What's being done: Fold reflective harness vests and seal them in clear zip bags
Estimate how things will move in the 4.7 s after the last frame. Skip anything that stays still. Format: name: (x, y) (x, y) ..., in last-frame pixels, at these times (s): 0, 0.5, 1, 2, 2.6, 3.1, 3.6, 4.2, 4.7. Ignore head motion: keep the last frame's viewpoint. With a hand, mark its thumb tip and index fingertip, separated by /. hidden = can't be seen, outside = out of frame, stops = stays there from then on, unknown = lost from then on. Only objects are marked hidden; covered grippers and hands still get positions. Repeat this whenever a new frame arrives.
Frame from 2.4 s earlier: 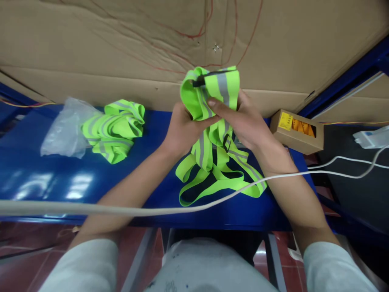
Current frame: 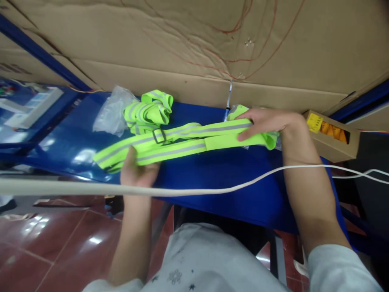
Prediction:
neon green reflective harness vest: (179, 140) (197, 142) (195, 138) (185, 148) (185, 143) (190, 151) (192, 153) (193, 157) (195, 156)
left hand: (133, 142)/(144, 135) (173, 181)/(184, 176) (178, 172)/(162, 148) (163, 195)/(155, 173) unknown
right hand: (238, 144)/(235, 134) (238, 112)/(232, 106) (236, 110)/(233, 105) (203, 114)/(205, 103) (177, 159)/(178, 154) (173, 216)/(179, 197) (193, 204)/(187, 204) (202, 216)/(191, 205) (191, 238)/(192, 207)

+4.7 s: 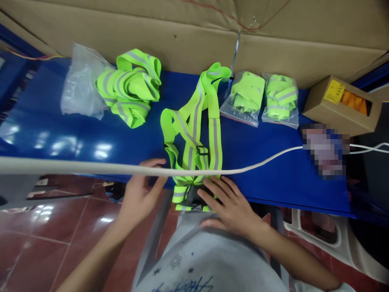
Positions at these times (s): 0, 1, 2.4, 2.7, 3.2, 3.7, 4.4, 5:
neon green reflective harness vest: (197, 138) (201, 125) (205, 132) (207, 132) (206, 131) (205, 134) (203, 134) (200, 133)
left hand: (165, 176)/(164, 166) (210, 165)/(205, 144) (210, 203)/(203, 187) (209, 203)/(203, 189) (194, 201)/(202, 201) (191, 199)/(197, 197) (186, 199)/(193, 195) (186, 194)/(191, 180)
right hand: (200, 222)/(198, 192) (194, 127)/(202, 133) (206, 166)/(208, 153) (213, 162)/(214, 152) (219, 172)/(212, 169) (220, 211)/(210, 187) (216, 207)/(200, 195) (218, 191)/(203, 184)

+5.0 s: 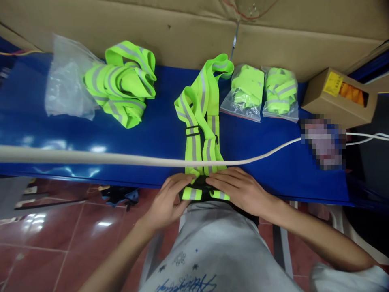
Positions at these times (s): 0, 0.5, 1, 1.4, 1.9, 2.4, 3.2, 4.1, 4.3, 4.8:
neon green reflective harness vest: (201, 130) (205, 128) (201, 128) (200, 133) (206, 133) (207, 147) (205, 151) (207, 156) (204, 156) (208, 158)
left hand: (189, 193)/(195, 178) (191, 185)/(196, 182) (197, 178)/(186, 162) (201, 188)/(200, 173) (201, 153)/(200, 148) (211, 180)/(206, 164) (186, 158)/(191, 156) (192, 149)/(195, 148) (179, 166)/(188, 158) (206, 155)/(202, 157)
right hand: (223, 188)/(206, 182) (220, 186)/(204, 180) (214, 165)/(210, 162) (215, 184)/(210, 168) (216, 156)/(213, 151) (222, 179)/(216, 166) (223, 179)/(218, 171) stops

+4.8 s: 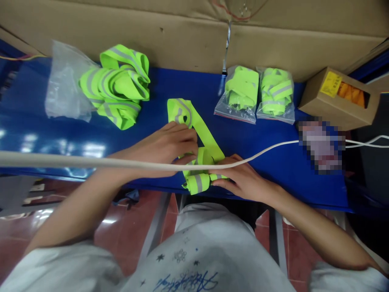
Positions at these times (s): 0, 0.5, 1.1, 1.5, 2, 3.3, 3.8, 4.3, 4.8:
neon green reflective harness vest: (199, 161) (196, 159) (216, 154) (212, 152) (215, 154) (215, 157) (215, 158) (210, 164) (212, 162)
left hand: (196, 157)/(193, 159) (187, 149)/(197, 137) (223, 133)/(228, 126) (223, 130)/(230, 121) (227, 138)/(234, 127) (227, 135)/(235, 135) (223, 137)/(227, 136) (214, 128)/(226, 134) (206, 169)/(203, 148)
right hand: (213, 184)/(207, 174) (211, 179)/(201, 170) (229, 171)/(223, 165) (224, 169)/(213, 160) (220, 176)/(209, 164) (214, 182)/(212, 156) (222, 181)/(211, 166) (213, 156)/(223, 164) (210, 155)/(210, 157)

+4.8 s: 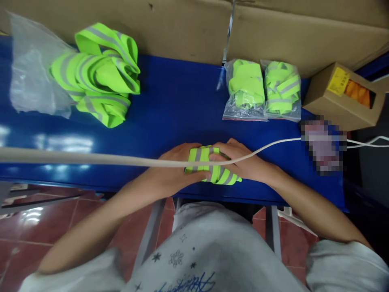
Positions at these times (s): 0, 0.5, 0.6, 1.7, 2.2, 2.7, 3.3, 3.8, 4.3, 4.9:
neon green reflective harness vest: (211, 165) (218, 159) (218, 157) (231, 143) (237, 133) (246, 127) (241, 132) (238, 138) (241, 138) (243, 146)
clear zip bag: (36, 69) (36, 69) (36, 69) (36, 69) (36, 69) (127, 43) (194, 113) (197, 122) (198, 125) (197, 131)
left hand: (206, 173)/(201, 149) (218, 164)/(218, 147) (218, 163)/(219, 146) (232, 159)/(227, 104) (93, 52)/outside (168, 114)/outside (229, 151)/(247, 101) (229, 154)/(242, 108) (231, 154)/(241, 109) (236, 159)/(245, 120)
right hand: (210, 157)/(209, 159) (206, 166)/(208, 140) (207, 163)/(209, 140) (219, 151)/(222, 132) (230, 129)/(237, 116) (245, 121)/(247, 111) (231, 132)/(241, 122) (236, 126)/(237, 128) (242, 122)/(246, 137) (242, 125)/(247, 138)

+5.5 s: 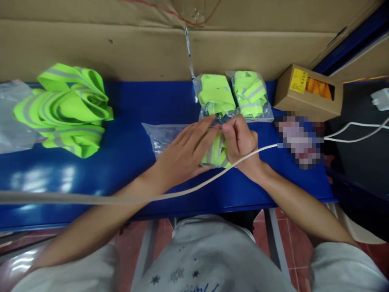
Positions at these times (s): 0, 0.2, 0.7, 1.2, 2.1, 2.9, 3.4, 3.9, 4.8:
neon green reflective harness vest: (217, 151) (217, 160) (208, 150) (197, 153) (180, 150) (187, 157) (190, 162) (204, 156) (204, 154)
clear zip bag: (179, 144) (184, 152) (184, 150) (182, 152) (187, 154) (189, 152) (193, 156) (204, 151) (204, 149)
left hand: (220, 168)/(222, 129) (224, 173)/(222, 137) (223, 166)/(211, 129) (222, 163)/(211, 130) (218, 166)/(217, 141) (171, 110)/(207, 110) (195, 125)/(206, 116) (192, 117)/(197, 115) (190, 119)/(191, 120)
right hand: (222, 126)/(225, 135) (220, 134)/(219, 140) (213, 131)/(217, 130) (201, 145)/(205, 142) (206, 151)/(215, 134) (215, 129)/(213, 126) (218, 134)/(212, 127) (218, 124)/(224, 125) (228, 124)/(242, 116)

